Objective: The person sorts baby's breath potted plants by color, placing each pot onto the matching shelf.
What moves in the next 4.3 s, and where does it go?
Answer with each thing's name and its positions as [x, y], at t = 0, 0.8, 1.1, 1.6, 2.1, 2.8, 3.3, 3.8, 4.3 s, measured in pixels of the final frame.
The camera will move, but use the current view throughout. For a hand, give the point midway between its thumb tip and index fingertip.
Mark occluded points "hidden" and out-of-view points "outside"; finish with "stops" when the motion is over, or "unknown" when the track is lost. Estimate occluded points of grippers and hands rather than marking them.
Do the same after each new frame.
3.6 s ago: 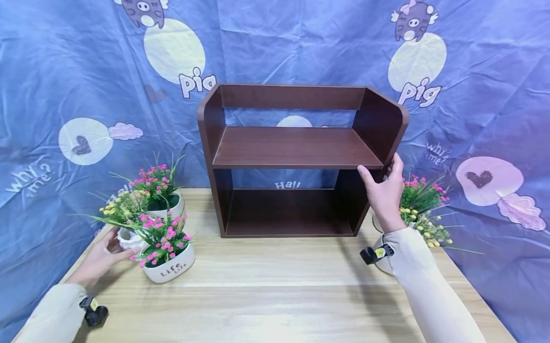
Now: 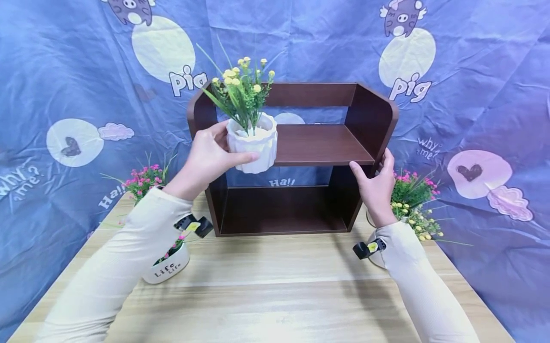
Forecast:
white ribbed pot with yellow flowers: [252, 132] [255, 120] stops
left hand: [255, 137] [262, 120] [260, 119] [259, 121] [259, 120] [250, 120] [247, 138] [213, 156] [157, 175]

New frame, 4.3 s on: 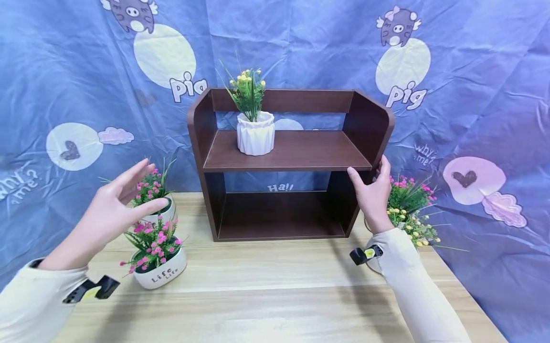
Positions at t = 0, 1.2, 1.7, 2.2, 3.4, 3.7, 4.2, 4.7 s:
white oval pot with pink flowers: [158, 260] [158, 260] [158, 260] [161, 256] [193, 253] [225, 247] [249, 229] [250, 212]
left hand: [157, 179] [103, 249] [134, 261] [141, 264] [180, 257] [214, 251] [240, 233] [246, 219]

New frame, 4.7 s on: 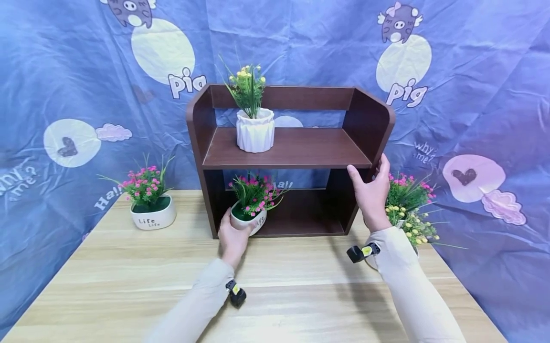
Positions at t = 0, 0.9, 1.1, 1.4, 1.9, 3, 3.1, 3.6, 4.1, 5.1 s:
left hand: [246, 217] [250, 219] [249, 217] [249, 215] [249, 214] [246, 221] [245, 223] [239, 234] [217, 242] [140, 226]

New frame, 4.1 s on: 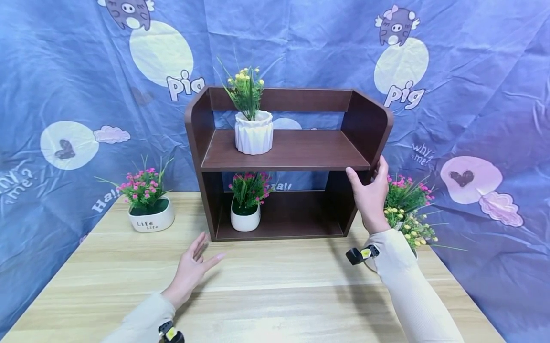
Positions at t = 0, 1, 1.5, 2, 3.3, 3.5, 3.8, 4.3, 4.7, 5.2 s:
white oval pot with pink flowers: [149, 206] [149, 206] [149, 206] [149, 205] [150, 208] [150, 208] [151, 210] [150, 212] [146, 217] [148, 221]
left hand: [215, 245] [138, 228] [134, 217] [134, 214] [140, 215] [141, 217] [140, 219] [140, 221] [136, 226] [135, 232]

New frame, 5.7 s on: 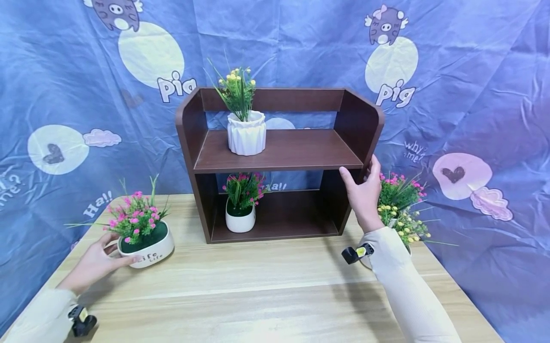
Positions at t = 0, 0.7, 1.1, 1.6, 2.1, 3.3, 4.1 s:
white oval pot with pink flowers: [143, 235] [166, 252] [190, 262] [233, 260] [259, 243] [274, 220] [275, 220]
left hand: [129, 247] [146, 264] [173, 271] [221, 266] [251, 249] [268, 230] [271, 229]

